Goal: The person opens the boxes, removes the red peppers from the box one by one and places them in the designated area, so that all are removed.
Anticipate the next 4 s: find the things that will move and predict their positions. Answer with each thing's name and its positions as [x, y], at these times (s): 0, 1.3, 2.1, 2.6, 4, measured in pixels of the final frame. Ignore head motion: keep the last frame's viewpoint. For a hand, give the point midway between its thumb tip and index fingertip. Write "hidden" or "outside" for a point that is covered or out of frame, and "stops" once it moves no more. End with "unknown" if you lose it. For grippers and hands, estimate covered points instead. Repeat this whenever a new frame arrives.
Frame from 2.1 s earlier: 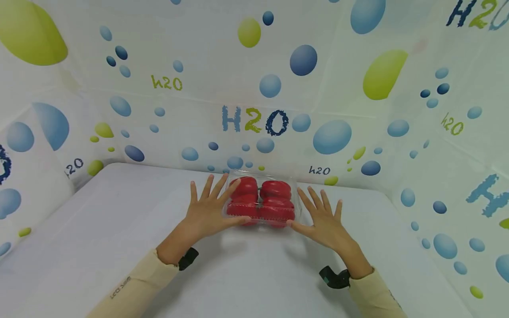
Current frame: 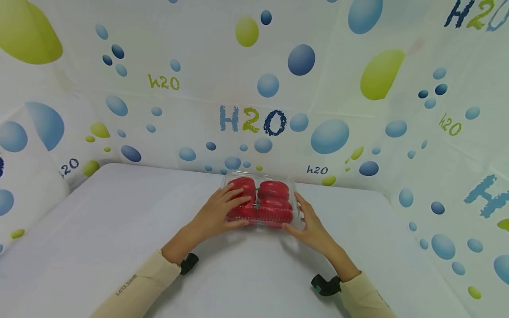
left hand: [241, 211] [241, 210] [237, 203] [232, 201] [225, 205]

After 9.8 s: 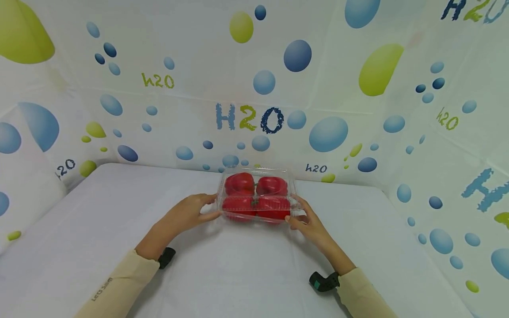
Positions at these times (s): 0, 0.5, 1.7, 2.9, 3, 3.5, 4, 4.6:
clear plastic clamshell box lid: [257, 186] [256, 186] [257, 182] [260, 145] stops

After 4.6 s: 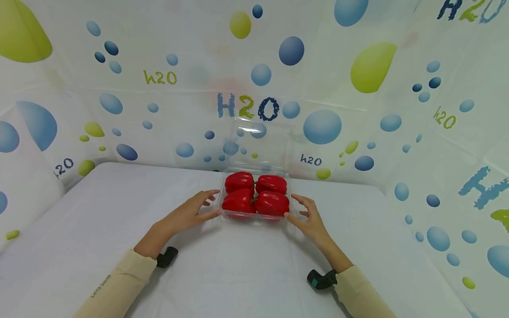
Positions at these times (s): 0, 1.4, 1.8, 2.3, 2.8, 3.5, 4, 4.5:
right hand: [282, 204] [275, 205] [270, 204] stops

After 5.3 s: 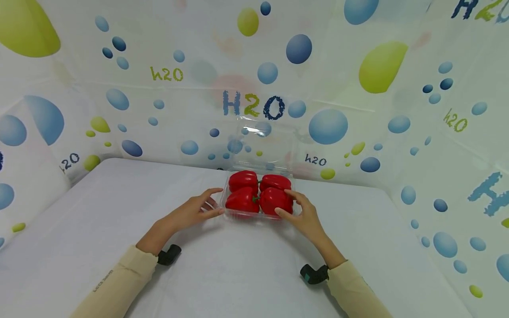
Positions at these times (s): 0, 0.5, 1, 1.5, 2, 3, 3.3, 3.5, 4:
red bell pepper: [276, 201] [276, 201] [278, 199] [279, 200] [280, 199] [290, 195] [292, 195] [293, 194] [298, 191]
right hand: [274, 200] [275, 200] [277, 197] [277, 197] [280, 194] [289, 190] [291, 190] [292, 189] [296, 187]

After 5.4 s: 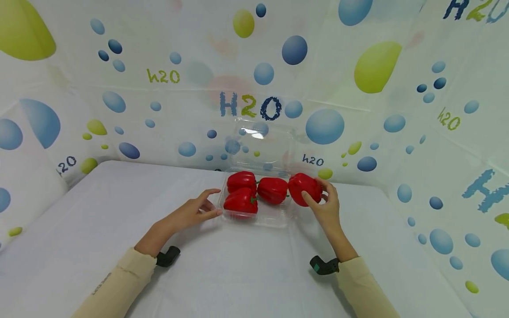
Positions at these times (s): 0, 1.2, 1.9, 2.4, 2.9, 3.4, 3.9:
red bell pepper: [305, 190] [310, 191] [312, 194] [312, 196] stops
right hand: [304, 185] [308, 187] [311, 189] [311, 192] [309, 194] stops

